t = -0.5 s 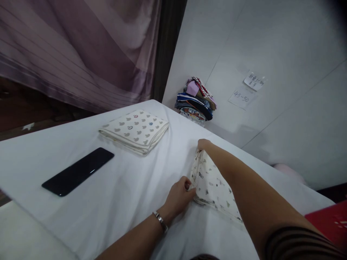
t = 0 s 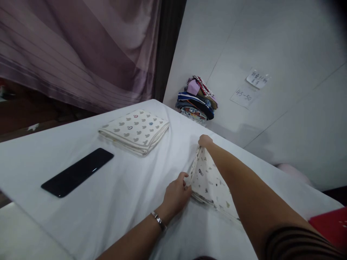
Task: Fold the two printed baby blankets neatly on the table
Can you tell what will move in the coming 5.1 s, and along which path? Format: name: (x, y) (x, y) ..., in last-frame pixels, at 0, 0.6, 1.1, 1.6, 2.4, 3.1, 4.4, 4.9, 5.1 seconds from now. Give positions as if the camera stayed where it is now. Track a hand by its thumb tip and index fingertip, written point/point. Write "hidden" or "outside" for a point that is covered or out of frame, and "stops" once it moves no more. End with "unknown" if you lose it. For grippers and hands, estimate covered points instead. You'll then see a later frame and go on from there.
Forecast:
white baby blanket with small scattered prints: (217, 188) (215, 187) (240, 184) (239, 188) (224, 184) (231, 185) (237, 187) stops
right hand: (200, 142)/(200, 141) (194, 142)/(196, 140) (194, 151)/(197, 145) (192, 154)/(197, 148) (248, 189)/(252, 182) (258, 189)/(261, 183) (259, 202)/(260, 191) (273, 224)/(269, 210) (268, 239)/(260, 224)

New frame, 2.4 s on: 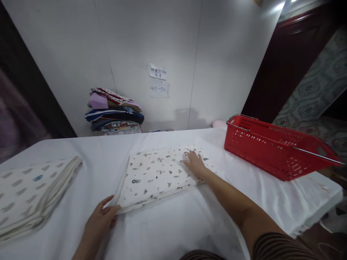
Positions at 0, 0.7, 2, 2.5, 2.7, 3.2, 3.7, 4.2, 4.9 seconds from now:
white baby blanket with small scattered prints: (165, 174) (169, 171) (173, 169) stops
right hand: (184, 162)/(187, 154) (193, 156)/(195, 150) (194, 165)/(194, 156) (204, 173)/(201, 165) (203, 186)/(197, 180) (195, 187)/(191, 184) (195, 186)/(191, 184) (195, 185)/(191, 184) (222, 174)/(220, 174)

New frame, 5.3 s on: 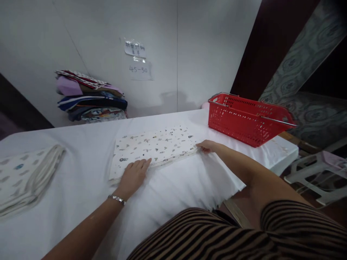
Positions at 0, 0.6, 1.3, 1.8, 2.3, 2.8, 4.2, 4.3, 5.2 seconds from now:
white baby blanket with small scattered prints: (156, 149) (157, 148) (157, 147) (156, 148) (159, 146) (160, 146) (154, 142) stops
left hand: (142, 170)/(151, 161) (164, 163)/(170, 155) (163, 161)/(168, 152) (161, 165)/(168, 158) (159, 164)/(165, 151) (149, 167)/(154, 157) (127, 170)/(133, 162) (135, 164)/(135, 157) (144, 163)/(141, 154)
right hand: (196, 146)/(199, 148) (196, 141)/(197, 137) (198, 140)/(196, 138) (199, 149)/(198, 144) (168, 161)/(163, 158) (168, 162)/(165, 161) (167, 163)/(163, 164) (167, 164)/(163, 164) (167, 164)/(161, 157)

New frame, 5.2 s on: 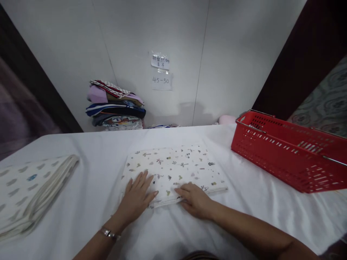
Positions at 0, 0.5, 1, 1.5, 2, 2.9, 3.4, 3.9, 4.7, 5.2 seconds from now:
white baby blanket with small scattered prints: (171, 171) (171, 171) (171, 171) (171, 171) (171, 171) (171, 171) (170, 173) (169, 181) (174, 182) (172, 182)
left hand: (154, 192)/(152, 177) (149, 171)/(146, 162) (146, 163)/(142, 155) (147, 162)/(142, 154) (147, 161)/(142, 154) (146, 159)/(142, 153) (131, 185)/(126, 174) (126, 190)/(120, 193) (123, 208)/(118, 198) (132, 207)/(132, 197)
right hand: (181, 200)/(175, 190) (179, 154)/(180, 148) (181, 151)/(183, 145) (166, 155)/(168, 146) (166, 155)/(167, 147) (205, 152)/(206, 147) unknown

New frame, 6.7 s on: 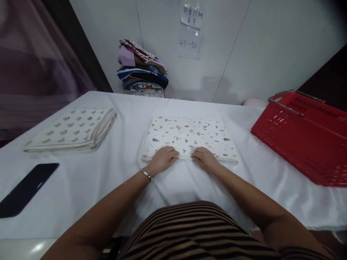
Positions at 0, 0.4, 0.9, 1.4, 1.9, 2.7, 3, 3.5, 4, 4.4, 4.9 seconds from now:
left hand: (179, 158)/(179, 157) (180, 157)/(180, 157) (180, 156)/(179, 158) (184, 156)/(184, 156) (188, 156)/(188, 155) (193, 154)/(192, 158) (195, 157)/(194, 157) (196, 157)/(196, 156) (194, 157)/(196, 157) (192, 158)/(197, 157) (185, 158)/(189, 158)
right hand: (192, 157)/(191, 159) (193, 156)/(192, 158) (193, 158)/(191, 158) (204, 155)/(201, 155) (220, 156)/(217, 155) (216, 157)/(213, 157) (219, 159)/(215, 157) (239, 154)/(237, 156) (231, 153)/(238, 158) (232, 152)/(235, 151) (233, 155)/(233, 150)

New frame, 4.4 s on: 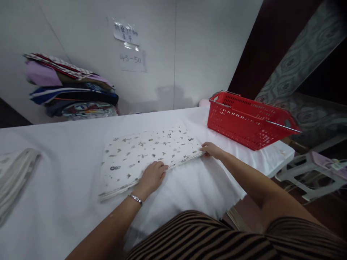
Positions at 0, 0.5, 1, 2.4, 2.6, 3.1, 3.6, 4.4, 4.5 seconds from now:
left hand: (164, 172)/(168, 169) (156, 176)/(160, 174) (136, 172)/(129, 163) (133, 144)/(126, 140) unknown
right hand: (198, 151)/(200, 149) (200, 153)/(199, 148) (180, 154)/(180, 146) (149, 141)/(150, 134) (143, 141)/(145, 134) (149, 138)/(152, 132) (173, 135)/(174, 130) (134, 173)/(131, 161) (122, 189)/(119, 176)

